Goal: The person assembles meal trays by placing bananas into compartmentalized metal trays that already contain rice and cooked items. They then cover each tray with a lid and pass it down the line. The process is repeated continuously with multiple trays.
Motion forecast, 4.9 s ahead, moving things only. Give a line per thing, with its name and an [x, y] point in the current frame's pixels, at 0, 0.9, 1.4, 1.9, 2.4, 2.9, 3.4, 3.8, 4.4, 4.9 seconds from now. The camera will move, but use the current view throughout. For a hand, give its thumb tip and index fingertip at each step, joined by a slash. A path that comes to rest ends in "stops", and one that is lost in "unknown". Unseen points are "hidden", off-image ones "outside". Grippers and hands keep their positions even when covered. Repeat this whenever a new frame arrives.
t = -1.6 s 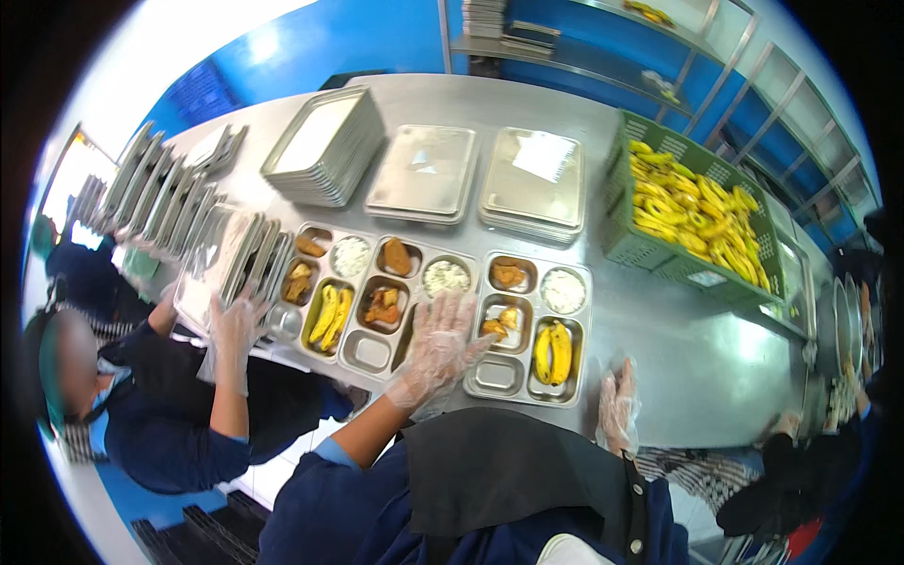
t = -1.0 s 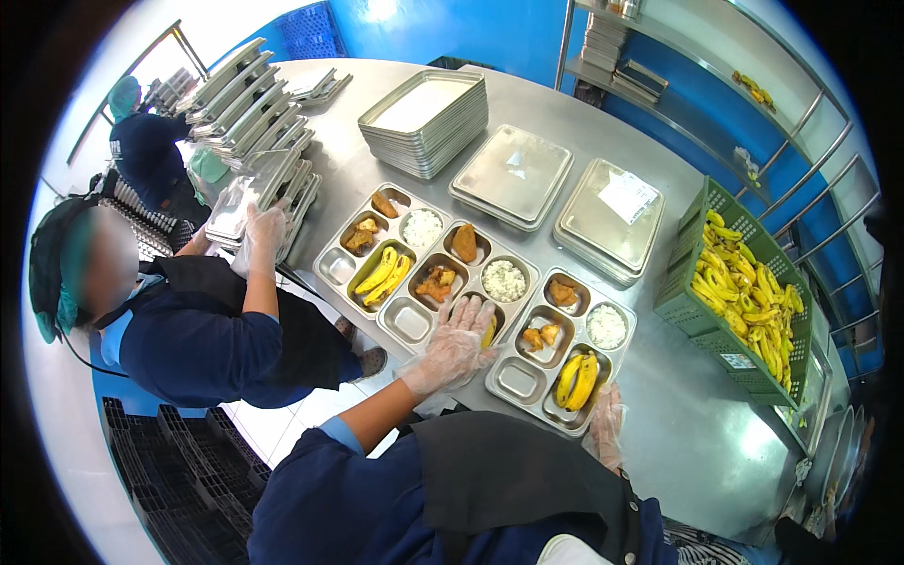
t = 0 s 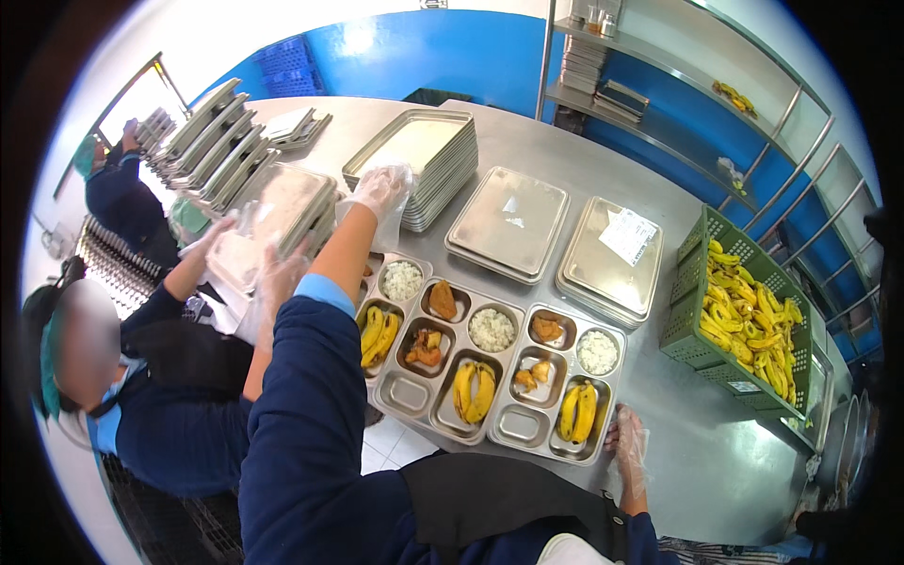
steel meal tray with food: [558, 384] [558, 384] [558, 384] [558, 384] [558, 384] [591, 414] [507, 224] stops
steel tray lid: [410, 148] [426, 127] [423, 108] [602, 392] [558, 374] [588, 400] [512, 216] stops
steel tray lid: hidden hidden hidden [409, 150] [409, 150] [409, 150] [409, 150] [407, 149] [400, 129] [536, 391]
left hand: [414, 175]/[405, 177] [404, 157]/[411, 148] [390, 101]/[389, 87] [521, 402]/[514, 414] [492, 428]/[499, 432] [540, 430]/[520, 416] [463, 232]/[474, 219] [438, 165]/[438, 169] [354, 106]/[355, 85] [383, 371]/[377, 365]
right hand: [624, 407]/[618, 405] [633, 419]/[628, 415] [635, 413]/[630, 412] [618, 423]/[649, 395] [604, 374]/[603, 376] [641, 401]/[629, 405] [561, 215]/[561, 229] [558, 222]/[595, 215] [542, 321]/[563, 303] [589, 395]/[574, 386]

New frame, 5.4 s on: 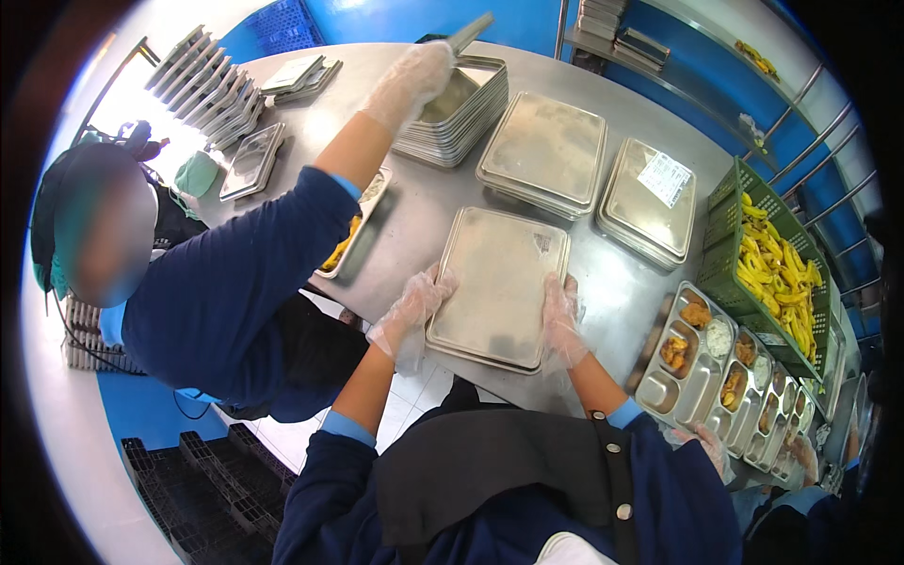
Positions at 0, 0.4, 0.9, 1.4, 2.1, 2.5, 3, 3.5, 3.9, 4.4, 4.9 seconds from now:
steel meal tray with food: [496, 295] [471, 287] [554, 138] [551, 134] [551, 134] [551, 134] hidden hidden hidden hidden hidden
steel tray lid: [499, 287] [472, 277] [558, 129] [551, 120] [551, 120] [551, 120] [551, 120] [551, 120] hidden hidden hidden
yellow banana: hidden hidden hidden hidden hidden hidden hidden hidden hidden [754, 206] [783, 243]
yellow banana: hidden hidden hidden hidden hidden hidden hidden hidden hidden [751, 222] [791, 244]
left hand: [451, 273]/[445, 283] [410, 281]/[402, 289] [500, 133]/[512, 117] [493, 121]/[479, 114] [562, 364]/[576, 335] [567, 353]/[577, 332] [732, 212]/[731, 203] [723, 215]/[714, 200] [725, 216]/[717, 201] [754, 215]/[746, 204] [787, 243]/[780, 238]
right hand: [547, 274]/[555, 273] [527, 294]/[533, 287] [601, 135]/[593, 146] [703, 356]/[711, 356] [763, 304]/[768, 291] [790, 282]/[785, 275] [751, 296]/[756, 293] [749, 290]/[752, 287] [783, 260]/[781, 239] [756, 239]/[757, 240] [799, 247]/[786, 239]

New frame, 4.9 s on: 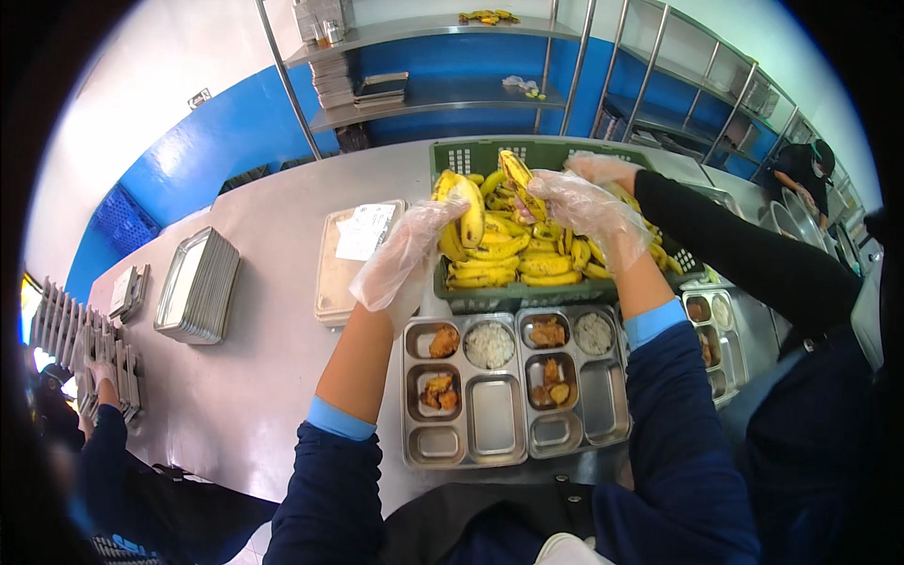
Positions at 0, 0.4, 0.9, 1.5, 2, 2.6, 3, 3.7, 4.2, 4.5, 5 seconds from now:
yellow banana: [466, 209] [480, 310] [496, 395] [480, 419] stops
yellow banana: [521, 185] [515, 290] [513, 392] [499, 411] stops
yellow banana: hidden hidden hidden [500, 256] [470, 242] [600, 381] [589, 407] stops
yellow banana: hidden hidden hidden [532, 260] [568, 222] [615, 373] [610, 395] stops
yellow banana: hidden hidden hidden hidden hidden hidden hidden hidden hidden [489, 216] [463, 160]
left hand: [458, 209]/[465, 205] [488, 285]/[502, 288] [458, 410]/[479, 386] [498, 282]/[508, 274] [461, 197]/[479, 222] [510, 244]/[497, 238] [486, 273]/[495, 252] [471, 184]/[457, 149] [495, 267]/[491, 215] [461, 243]/[488, 206] [472, 169]/[466, 152]
right hand: [524, 182]/[510, 186] [511, 284]/[490, 273] [486, 413]/[508, 374] [530, 274]/[539, 257] [560, 185]/[547, 213] [594, 384]/[608, 355] [596, 354]/[613, 331] [514, 234]/[509, 214] [546, 218]/[534, 194] [560, 190]/[556, 172] [486, 242]/[489, 231]

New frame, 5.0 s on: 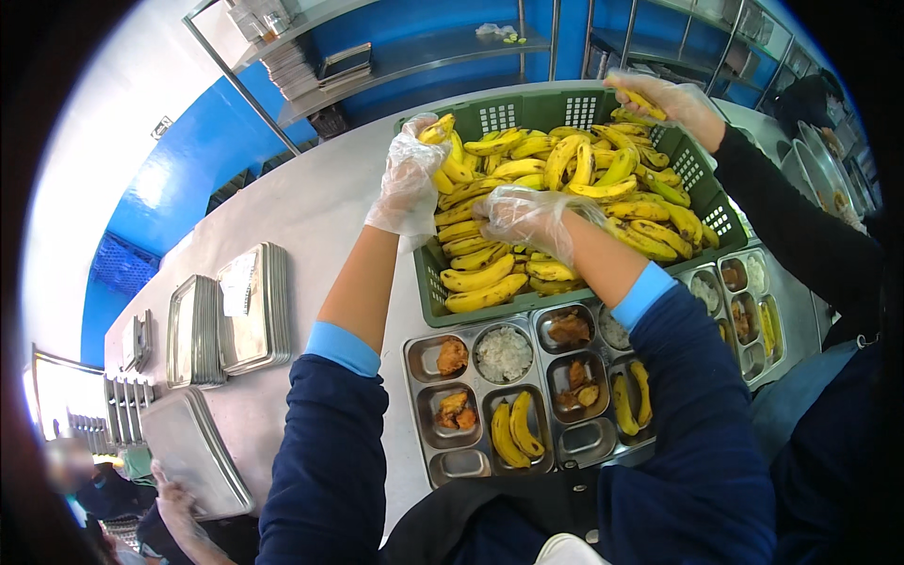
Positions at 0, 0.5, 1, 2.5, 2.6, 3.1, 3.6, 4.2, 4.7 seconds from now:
yellow banana: [438, 134] [445, 139] [451, 148] [565, 361] [585, 397] [641, 394] [762, 311] [695, 343] [720, 319]
yellow banana: hidden hidden [522, 134] [585, 361] [610, 391] [661, 383] [769, 311] [704, 341] [734, 325]
steel meal tray with food: [599, 380] [599, 380] [599, 380] [599, 380] [599, 380] [589, 376] [595, 374] [492, 417] [351, 460]
steel meal tray with food: [702, 343] [702, 343] [702, 343] [702, 343] [702, 343] [702, 343] [702, 343] [605, 382] [453, 430]
steel meal tray with food: [751, 316] [751, 316] [751, 316] [751, 316] [751, 316] [751, 316] [744, 312] [692, 350] [573, 403]
left hand: [450, 143]/[440, 123] [446, 141]/[436, 124] [462, 156]/[457, 146] [586, 302]/[576, 276] [597, 323]/[580, 293] [571, 430]/[578, 401] [555, 432]/[569, 406] [451, 469]/[460, 447] [343, 484]/[331, 467]
right hand: [483, 230]/[485, 213] [480, 227]/[475, 209] [518, 106]/[504, 132] [568, 356]/[556, 332] [596, 404]/[588, 369] [648, 413]/[651, 374] [756, 331]/[763, 318] [693, 368]/[697, 363] [711, 318]/[716, 305]

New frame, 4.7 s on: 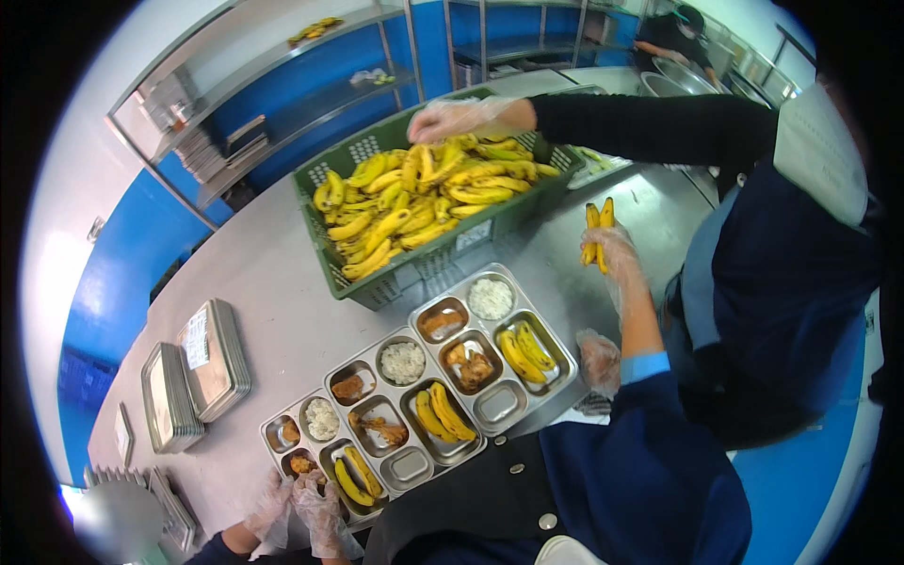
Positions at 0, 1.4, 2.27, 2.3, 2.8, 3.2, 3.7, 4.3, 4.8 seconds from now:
steel meal tray with food: [403, 410] [376, 421] [368, 428] [368, 428] [368, 428] [368, 428] hidden hidden hidden
steel meal tray with food: [493, 349] [461, 363] [448, 371] [448, 371] [448, 371] [448, 371] [448, 374] [366, 442] [343, 444]
steel tray lid: hidden [200, 372] [210, 363] [210, 363] [184, 344] [405, 312] [446, 372] [365, 434] [340, 436]
left hand: [323, 487]/[308, 474] [402, 448]/[387, 423] [234, 385]/[234, 393] [232, 384]/[234, 392] [162, 368]/[156, 360] [378, 371]/[349, 361] [421, 419]/[416, 409] [368, 433]/[327, 423] [342, 420]/[315, 409]
right hand: [579, 234]/[584, 224] [494, 334]/[481, 313] [485, 309]/[481, 312] [485, 309]/[482, 312] [483, 295]/[481, 300] [449, 275]/[425, 291] [459, 322]/[458, 312] [382, 428]/[382, 400] [521, 383]/[517, 372]

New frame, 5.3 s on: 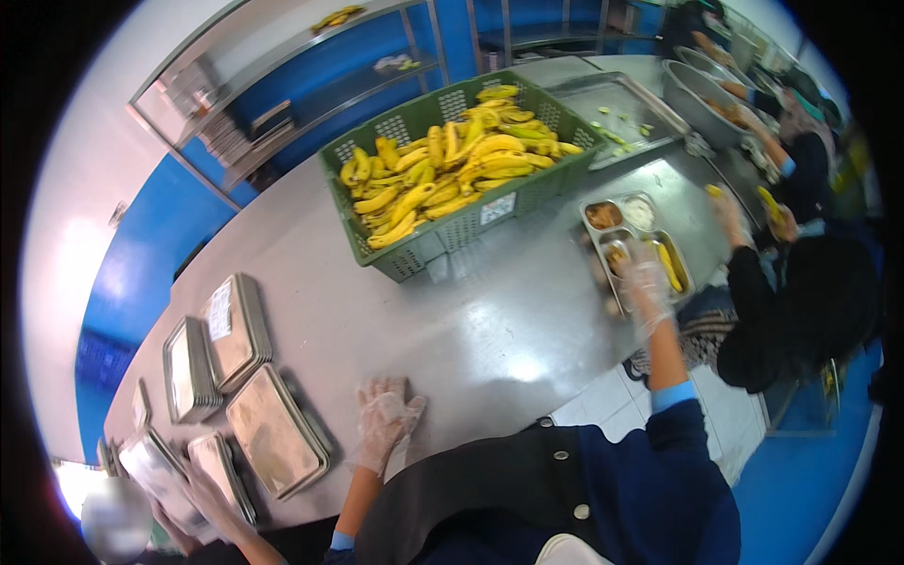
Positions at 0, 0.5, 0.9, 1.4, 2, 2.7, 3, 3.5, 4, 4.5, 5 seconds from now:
steel meal tray with food: [636, 251] [552, 301] [405, 399] [379, 406] [379, 406] [379, 406] [380, 417] [339, 420] [269, 435] [239, 435] [245, 444]
steel tray lid: hidden hidden hidden [160, 386] [154, 356] [312, 403] [345, 424] [318, 421] [261, 431] [236, 431] [242, 440]
left hand: [419, 402]/[400, 381] [376, 359]/[357, 339] [302, 383]/[288, 371] [198, 269]/[196, 262] [177, 370]/[175, 367] [325, 437]/[319, 438] [362, 465]/[337, 454] [339, 470]/[326, 469] [310, 437]/[274, 419] [280, 424]/[252, 410] [398, 422]/[373, 394]
right hand: [620, 262]/[627, 249] [597, 280]/[597, 264] [450, 362]/[442, 343] [449, 353]/[443, 347] [448, 355]/[443, 348] [353, 351]/[368, 330] [407, 395]/[416, 363] [368, 425]/[392, 403] [473, 371]/[474, 350] [508, 353]/[505, 343] [569, 268]/[575, 255]

